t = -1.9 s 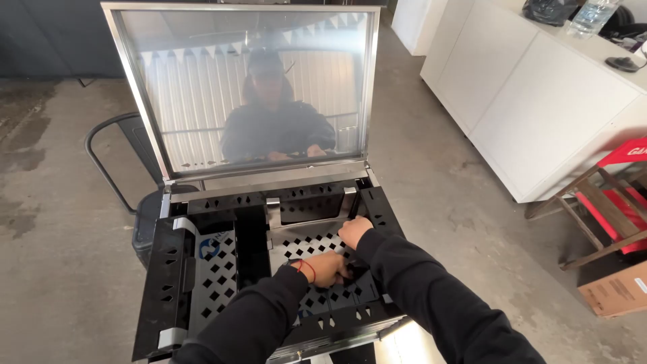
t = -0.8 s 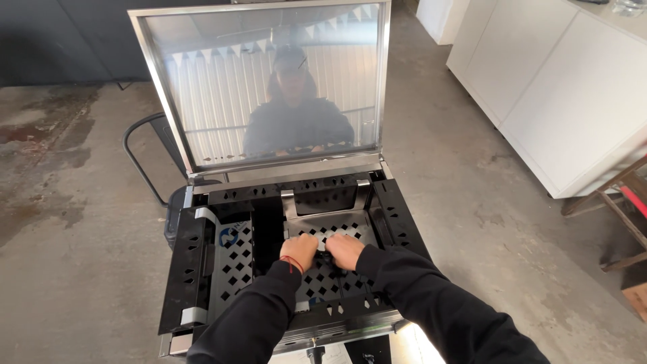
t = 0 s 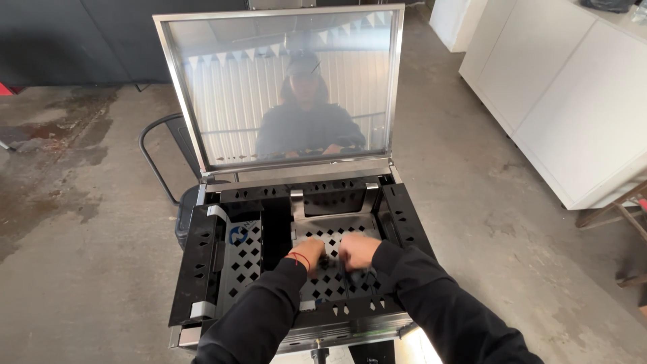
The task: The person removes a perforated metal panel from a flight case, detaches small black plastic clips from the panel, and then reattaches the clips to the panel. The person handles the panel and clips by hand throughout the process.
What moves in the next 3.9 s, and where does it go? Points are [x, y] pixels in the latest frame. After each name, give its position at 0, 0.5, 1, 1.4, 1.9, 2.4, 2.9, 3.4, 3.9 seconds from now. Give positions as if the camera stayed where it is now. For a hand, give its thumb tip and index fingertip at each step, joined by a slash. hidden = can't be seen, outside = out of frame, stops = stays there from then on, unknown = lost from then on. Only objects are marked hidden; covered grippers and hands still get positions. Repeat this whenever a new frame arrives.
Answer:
crumpled protective plastic film: [332, 261] [325, 250] [319, 265] [311, 245] [306, 261] [321, 272] [375, 233] [348, 238] [349, 250]
left hand: [312, 274]/[317, 259] [309, 272]/[315, 262] [298, 266]/[310, 245] [298, 250]/[308, 241] [298, 265]/[308, 237] [294, 262]/[306, 237] [293, 262]/[307, 238] [346, 277]/[352, 258] [345, 271]/[349, 255]
right hand: [349, 268]/[346, 263] [338, 259]/[334, 258] [335, 276]/[337, 266] [324, 259]/[314, 225] [319, 264]/[319, 256] [340, 262]/[340, 248] [396, 207]/[404, 194] [364, 252]/[362, 237] [366, 266]/[362, 260]

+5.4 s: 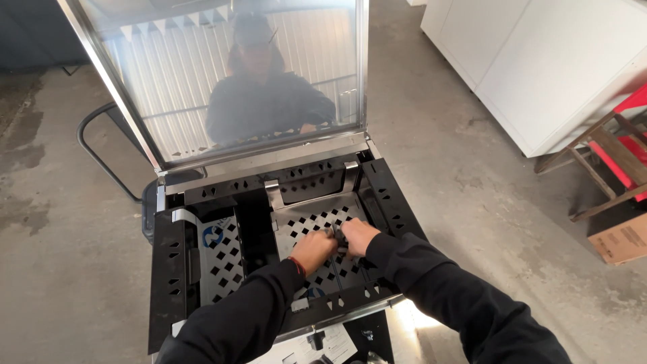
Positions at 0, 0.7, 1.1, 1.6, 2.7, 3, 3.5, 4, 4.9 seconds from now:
crumpled protective plastic film: [338, 237] [331, 247] [329, 252] [328, 255] [331, 255] [336, 251] [338, 256] [343, 259] [350, 260]
left hand: [332, 252]/[332, 251] [323, 256]/[320, 256] [324, 264]/[322, 258] [319, 264]/[316, 261] [330, 272]/[327, 252] [329, 259]/[328, 254] [328, 263]/[325, 260] [331, 263]/[334, 262] [345, 278]/[339, 257]
right hand: [349, 261]/[350, 239] [337, 249]/[334, 236] [337, 254]/[332, 249] [337, 256]/[328, 251] [340, 256]/[333, 251] [343, 256]/[342, 243] [345, 262]/[333, 254] [352, 270]/[350, 265] [369, 268]/[365, 261]

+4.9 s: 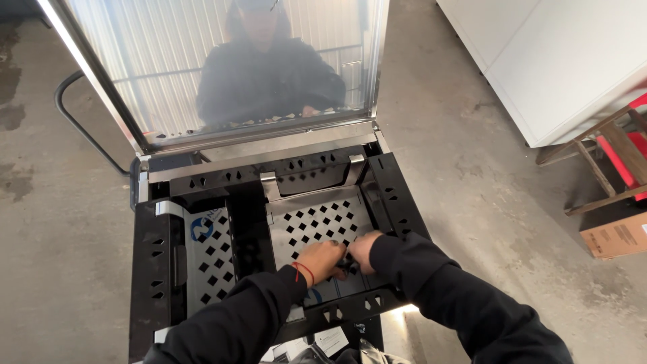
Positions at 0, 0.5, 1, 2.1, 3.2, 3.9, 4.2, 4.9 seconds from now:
crumpled protective plastic film: [348, 260] [340, 260] [338, 257] [335, 267] [327, 269] [313, 234] [293, 261] [296, 272]
left hand: [342, 280]/[337, 258] [339, 278]/[339, 253] [331, 280]/[335, 262] [326, 275]/[328, 268] [287, 309]/[303, 234] [282, 306]/[302, 234] [285, 308]/[302, 237] [286, 300]/[305, 233]
right hand: [367, 269]/[363, 260] [346, 274]/[353, 273] [325, 257]/[323, 258] [336, 282]/[337, 277] [334, 287]/[344, 274] [314, 256]/[321, 245] [311, 278]/[300, 259] [316, 281]/[309, 276]

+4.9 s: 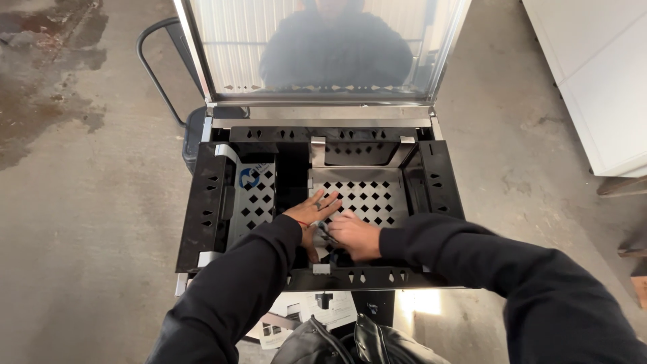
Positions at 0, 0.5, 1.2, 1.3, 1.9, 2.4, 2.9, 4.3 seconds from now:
crumpled protective plastic film: [327, 236] [323, 243] [332, 231] [327, 238] [337, 252] [360, 224] [349, 221] [340, 230]
left hand: [311, 260]/[340, 204] [315, 225]/[340, 203] [307, 265]/[342, 217] [308, 265]/[337, 202] [311, 264]/[341, 204] [314, 259]/[341, 228] [325, 257]/[329, 256] [349, 266]/[353, 263]
right hand: [343, 248]/[337, 242] [333, 244]/[334, 238] [351, 245]/[336, 225] [350, 258]/[331, 236] [351, 261]/[350, 255] [383, 242]/[381, 230] [383, 255]/[369, 226] [385, 254]/[362, 233]

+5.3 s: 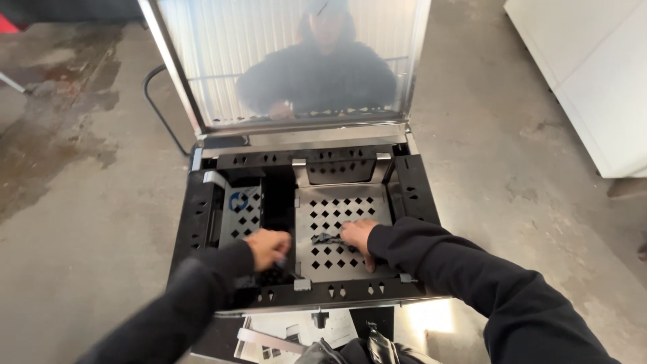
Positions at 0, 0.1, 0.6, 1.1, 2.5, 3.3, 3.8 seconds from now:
crumpled protective plastic film: [330, 240] [330, 242] [331, 245] [361, 197] hidden hidden hidden
left hand: [283, 263]/[288, 257] [272, 265]/[274, 260] [234, 216]/[229, 211] [366, 205]/[368, 179] unknown
right hand: [373, 269]/[351, 243] [373, 268]/[351, 242] [374, 270]/[351, 244] [362, 206]/[339, 204] outside/[197, 363] [205, 350]/[195, 340] [271, 314]/[269, 321]

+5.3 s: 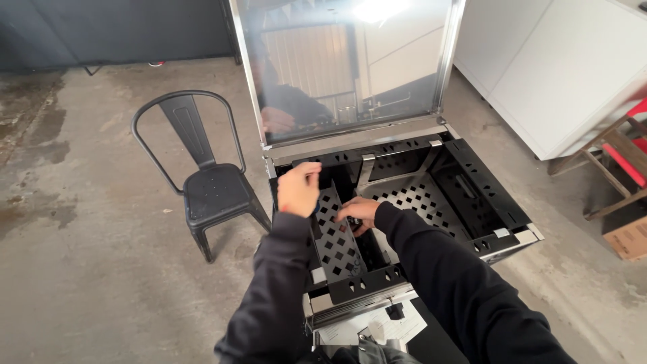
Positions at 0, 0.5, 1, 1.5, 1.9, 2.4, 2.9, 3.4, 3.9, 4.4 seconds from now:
narrow perforated metal panel with hooks and blue logo: [336, 235] [338, 230] [341, 231] [337, 233] [338, 234] [355, 216] [391, 228] [462, 223] [427, 262] [440, 281]
left hand: [314, 171]/[317, 165] [287, 199]/[277, 176] [278, 198]/[274, 167] [292, 183]/[294, 169] [293, 184]/[296, 167] [333, 286]/[328, 254] [331, 302]/[330, 289] [327, 331]/[308, 307] [341, 325]/[319, 320] [348, 337]/[320, 342]
right hand: [336, 217]/[333, 219] [339, 204]/[342, 211] [339, 201]/[347, 208] [338, 209]/[339, 214] [340, 208]/[339, 212] [357, 192]/[356, 200] [403, 199]/[391, 198] [472, 222]/[474, 217] [438, 244]/[434, 237] [429, 265]/[432, 257]

